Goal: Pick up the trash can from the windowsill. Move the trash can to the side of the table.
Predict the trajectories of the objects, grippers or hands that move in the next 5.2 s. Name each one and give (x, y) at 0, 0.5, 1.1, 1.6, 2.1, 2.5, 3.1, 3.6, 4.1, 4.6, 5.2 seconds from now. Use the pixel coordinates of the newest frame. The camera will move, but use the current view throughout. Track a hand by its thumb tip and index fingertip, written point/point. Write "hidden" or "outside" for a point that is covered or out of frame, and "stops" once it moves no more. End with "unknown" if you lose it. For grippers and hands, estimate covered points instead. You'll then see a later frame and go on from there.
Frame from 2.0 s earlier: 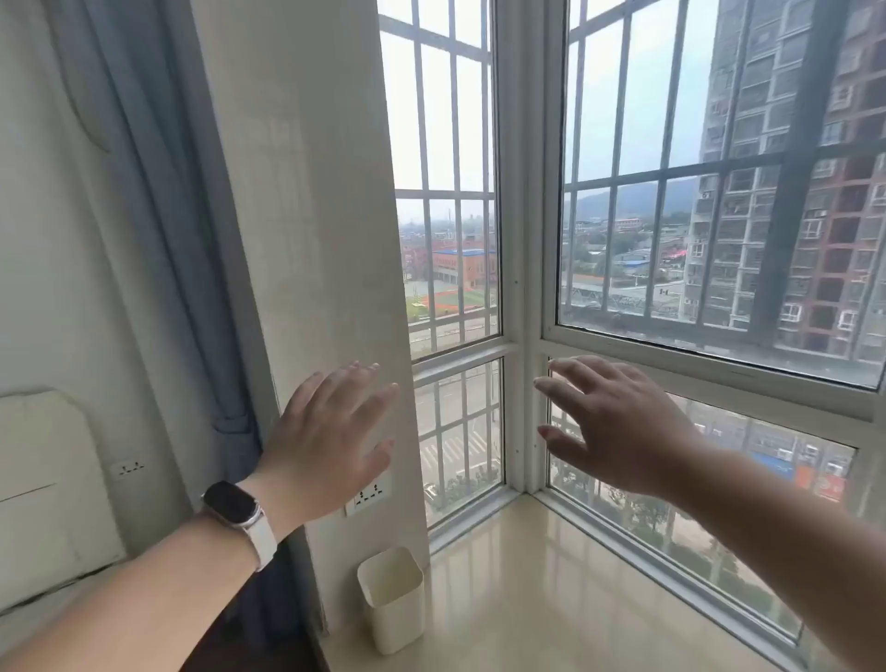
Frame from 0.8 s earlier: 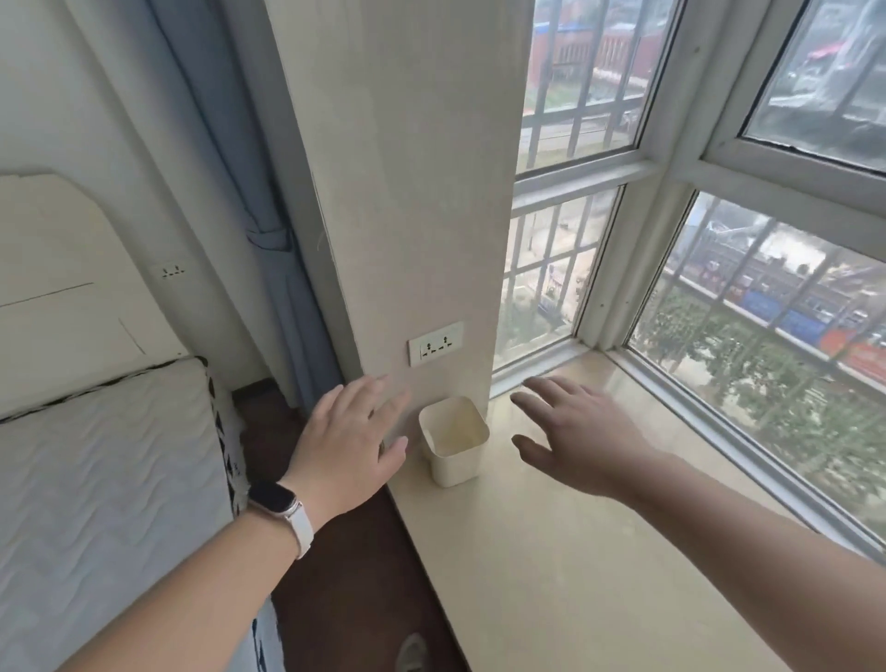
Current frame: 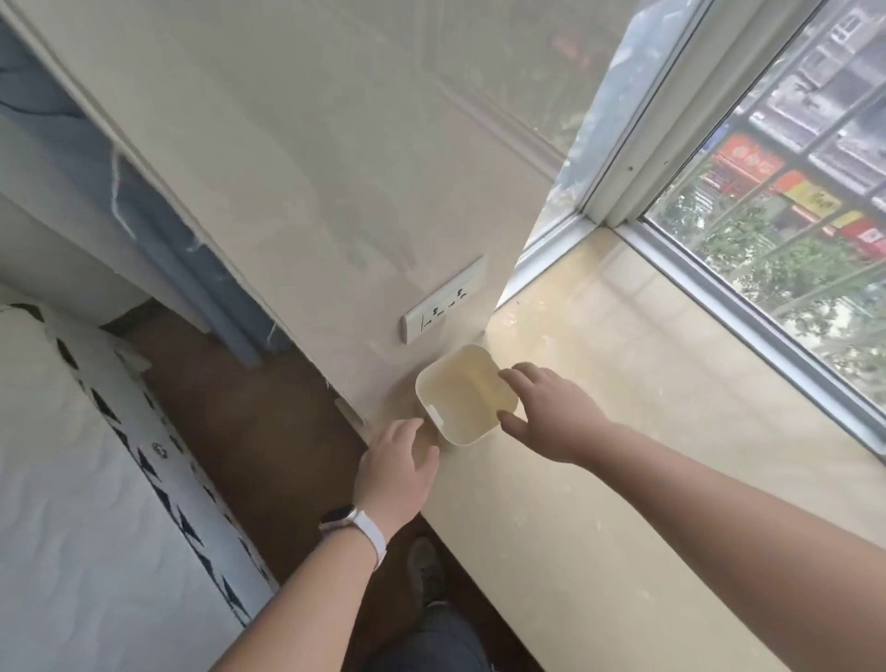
cream plastic trash can: (465, 396) (466, 395) (488, 404) (588, 393) (772, 557) outside outside outside hidden hidden hidden
left hand: (434, 445)/(422, 419) (445, 417)/(447, 410) (471, 444)/(458, 424) (578, 466)/(561, 419) outside/(788, 608) outside unknown
right hand: (498, 412)/(500, 369) (498, 397)/(507, 368) (524, 405)/(524, 389) (652, 415)/(649, 386) outside outside unknown

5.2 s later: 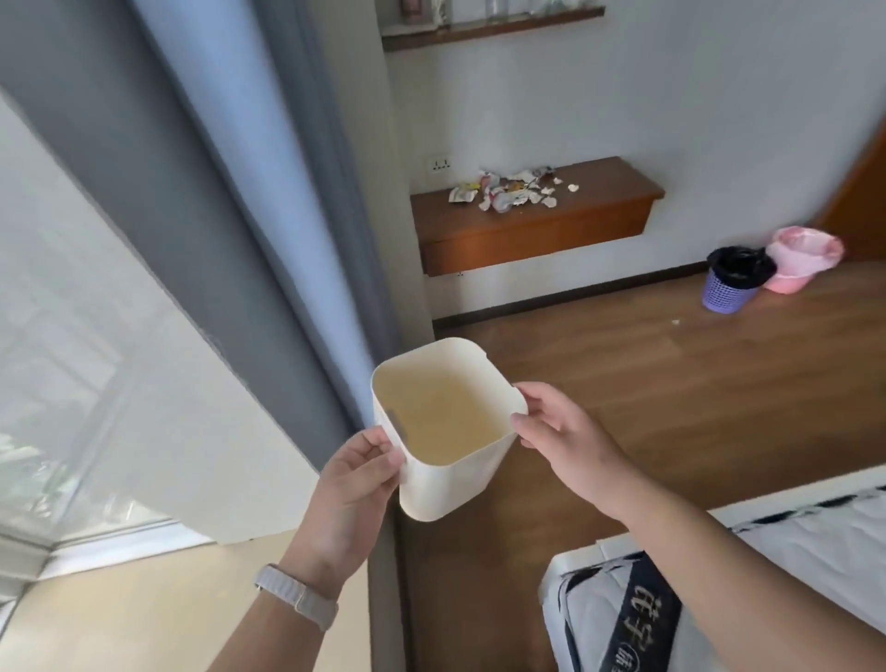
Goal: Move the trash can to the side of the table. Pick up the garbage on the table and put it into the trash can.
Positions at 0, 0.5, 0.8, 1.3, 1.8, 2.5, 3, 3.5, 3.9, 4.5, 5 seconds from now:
cream plastic trash can: (446, 423) (481, 314) (476, 258) (484, 229) (562, 161) (563, 134) (514, 123) (493, 123) (513, 119) (513, 129) (508, 138)
left hand: (410, 456)/(407, 438) (444, 321)/(453, 324) (441, 264)/(454, 268) (456, 225)/(464, 236) (545, 158)/(544, 170) (546, 139)/(546, 143) (499, 130)/(499, 131) (486, 121)/(481, 132) (510, 116)/(500, 132) (519, 122)/(505, 144) (513, 136)/(503, 149)
right hand: (504, 412)/(498, 387) (523, 314)/(527, 301) (512, 258)/(519, 244) (518, 232)/(518, 222) (595, 166)/(593, 156) (590, 135)/(588, 128) (538, 119)/(534, 114) (513, 120)/(507, 117) (529, 114)/(524, 112) (543, 168)/(538, 174) (552, 196)/(551, 198)

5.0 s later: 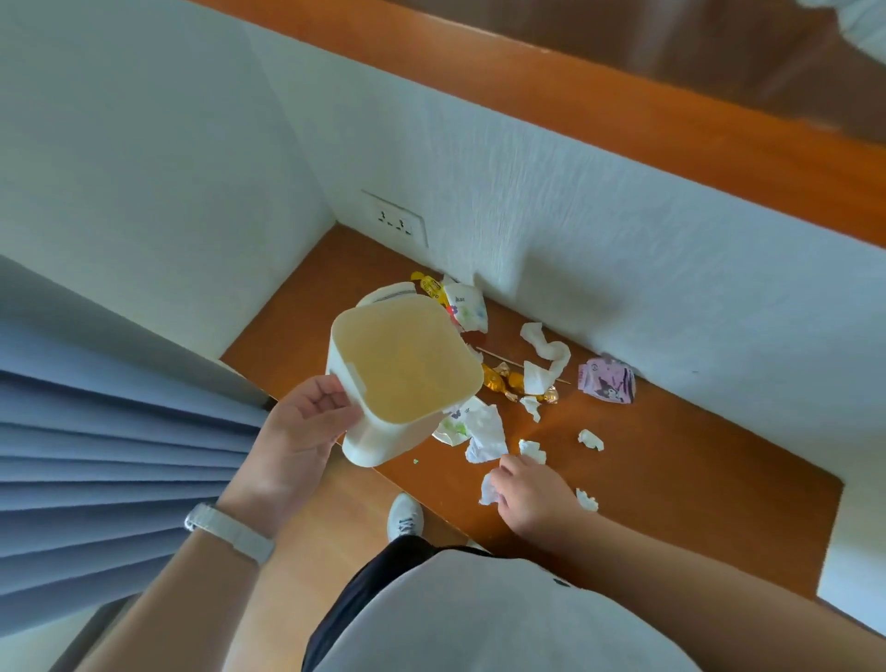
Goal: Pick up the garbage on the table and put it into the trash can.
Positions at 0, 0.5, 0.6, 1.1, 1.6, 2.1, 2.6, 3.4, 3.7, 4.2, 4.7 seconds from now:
cream plastic trash can: (401, 376) (409, 377) (417, 383) (450, 411) (460, 421) (463, 416) (526, 393) (548, 390) (538, 398) (551, 399) (548, 396)
flat white tissue scrap: (490, 488) (505, 417) (524, 384) (494, 396) hidden hidden hidden hidden hidden hidden hidden
small crumpled white tissue: (533, 452) (533, 452) (533, 452) (533, 452) (533, 452) (528, 454) (621, 388) hidden hidden hidden hidden
small white tissue scrap: (587, 500) (587, 500) (587, 500) (587, 500) (587, 500) (587, 500) (587, 500) (587, 500) (587, 500) (592, 490) (647, 397)
left hand: (363, 417)/(363, 393) (361, 417)/(367, 392) (372, 424)/(376, 397) (411, 451)/(412, 421) (411, 466)/(416, 437) (413, 464)/(415, 433) (479, 425)/(481, 403) (502, 419)/(502, 392) (497, 424)/(495, 397) (506, 425)/(505, 394) (505, 422)/(495, 392)
right hand: (504, 496)/(501, 493) (510, 417)/(502, 411) (529, 387)/(522, 387) (505, 407)/(501, 393) (560, 430)/(557, 411) (536, 453)/(524, 440) (612, 391)/(604, 378) (654, 396)/(647, 378) (598, 487)/(597, 457) (588, 490)/(584, 480) (635, 401)/(629, 384)

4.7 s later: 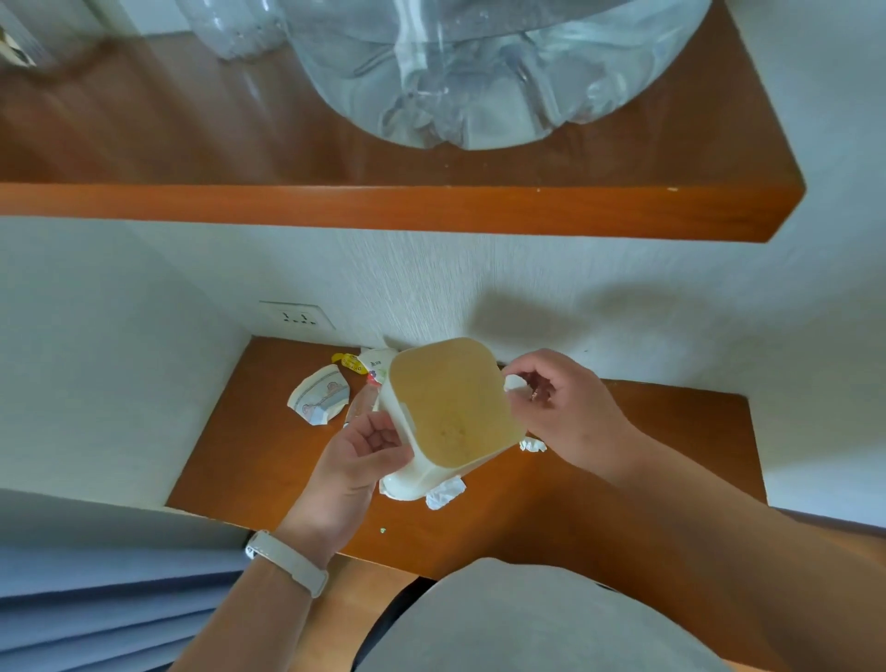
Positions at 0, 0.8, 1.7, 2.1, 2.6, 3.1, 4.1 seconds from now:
cream plastic trash can: (447, 416) (426, 427) (457, 418) (448, 424) (435, 426) (432, 419) (387, 458)
small white tissue wad: (533, 445) (531, 444) (528, 374) (462, 402) hidden hidden hidden
purple printed wrapper: (527, 385) (527, 385) (527, 385) (527, 385) (523, 386) (523, 394) (394, 465)
left hand: (411, 450)/(407, 431) (388, 460)/(391, 443) (421, 456)/(418, 432) (422, 459)/(420, 436) (402, 461)/(403, 441) (402, 455)/(399, 435) (355, 500)/(360, 476)
right hand: (511, 391)/(500, 379) (539, 459)/(526, 429) (522, 377)/(517, 371) (462, 408)/(457, 393) (536, 405)/(524, 389) (546, 408)/(540, 401) (417, 443)/(408, 423)

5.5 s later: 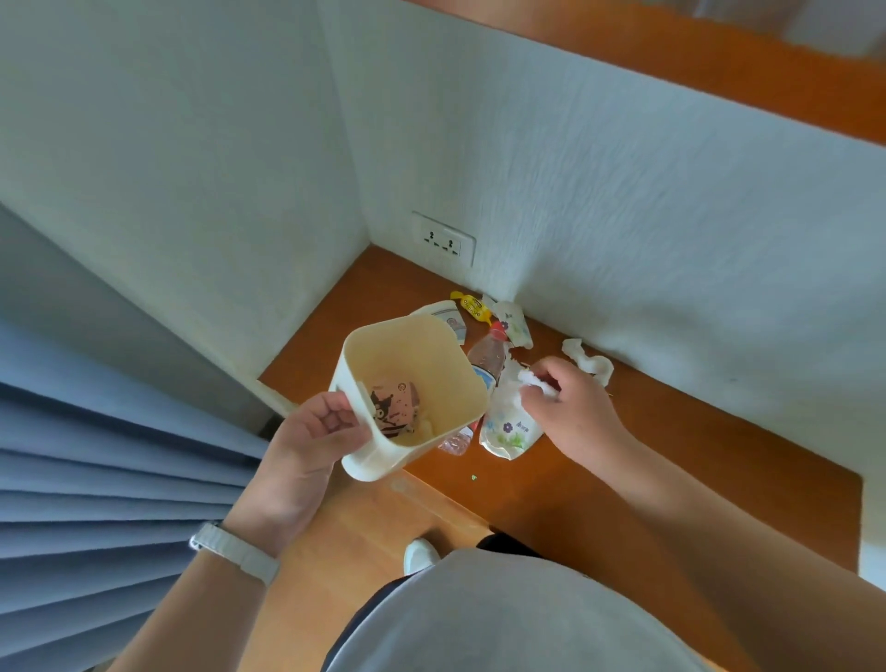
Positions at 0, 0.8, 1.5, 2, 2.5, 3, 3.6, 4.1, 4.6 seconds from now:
cream plastic trash can: (407, 394) (431, 366) (463, 343) (462, 355) (453, 385) (427, 416) (461, 378) (478, 359) (480, 370)
purple printed wrapper: (395, 409) (430, 360) (485, 319) (471, 343) (439, 387) (392, 429) hidden hidden hidden
large white tissue piece: (537, 382) (432, 395) (462, 371) (461, 385) (448, 414) (425, 446) (456, 408) (471, 389) (475, 401)
flattened floral paper cup: (508, 428) (508, 428) (506, 432) (565, 375) (462, 319) (420, 363) (448, 367) (464, 350) (467, 360)
left hand: (378, 439)/(371, 415) (396, 406)/(391, 391) (428, 376)/(421, 361) (420, 388)/(416, 375) (414, 419)/(413, 393) (384, 451)/(388, 426) (421, 411)/(424, 394) (442, 384)/(431, 374) (447, 398)/(435, 387)
right hand: (525, 387)/(524, 380) (513, 346)/(507, 335) (505, 435)/(528, 405) (579, 385)/(576, 387) (483, 317)/(481, 317) (435, 346)/(429, 328) (566, 365)/(566, 358) (579, 426)/(577, 404) (583, 430)/(577, 434)

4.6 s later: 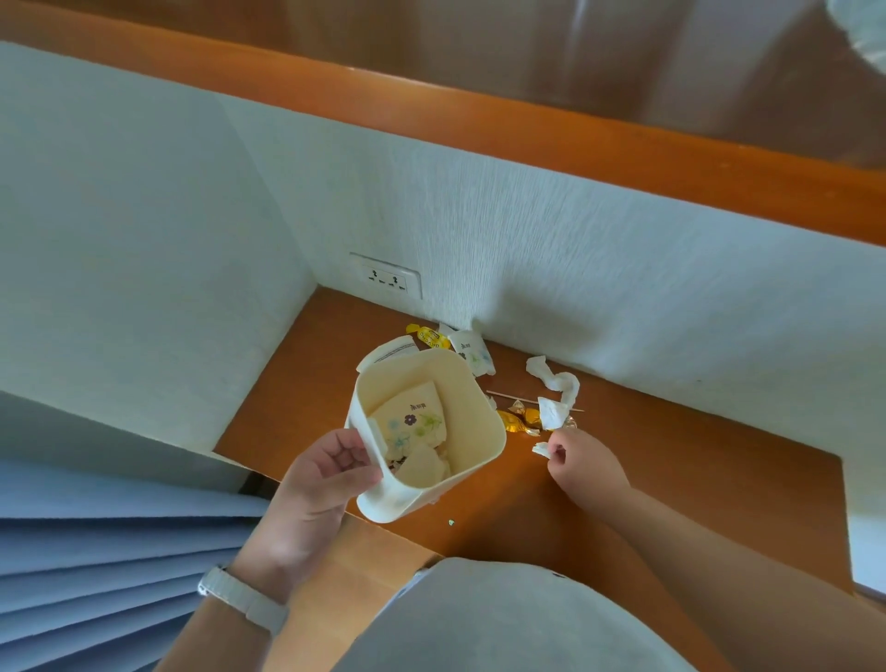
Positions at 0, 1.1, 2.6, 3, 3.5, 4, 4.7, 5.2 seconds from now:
cream plastic trash can: (424, 431) (398, 449) (378, 435) (364, 457) (407, 438) (433, 411) (416, 426) (383, 451)
large white tissue piece: (421, 467) (397, 486) (374, 481) hidden hidden hidden hidden hidden
flattened floral paper cup: (410, 421) (386, 441) (358, 423) (352, 438) (389, 429) (418, 404) (400, 417) (362, 461)
long white tissue strip: (558, 391) (558, 391) (424, 426) (377, 491) (406, 477) (429, 449) (415, 465) (392, 488)
amber candy wrapper: (532, 414) (532, 414) (532, 414) (532, 414) (532, 414) (536, 414) (495, 349) (372, 426)
left hand: (383, 477)/(382, 451) (354, 500)/(361, 472) (331, 492)/(337, 459) (325, 523)/(329, 483) (362, 499)/(360, 462) (395, 461)/(385, 437) (374, 483)/(374, 452) (346, 508)/(352, 470)
right hand: (556, 455)/(550, 460) (529, 401)/(524, 383) (439, 436)/(437, 430) (369, 501)/(354, 465) (554, 419)/(550, 401) (543, 423)/(545, 407) (499, 367)/(499, 346) (373, 423)/(369, 399)

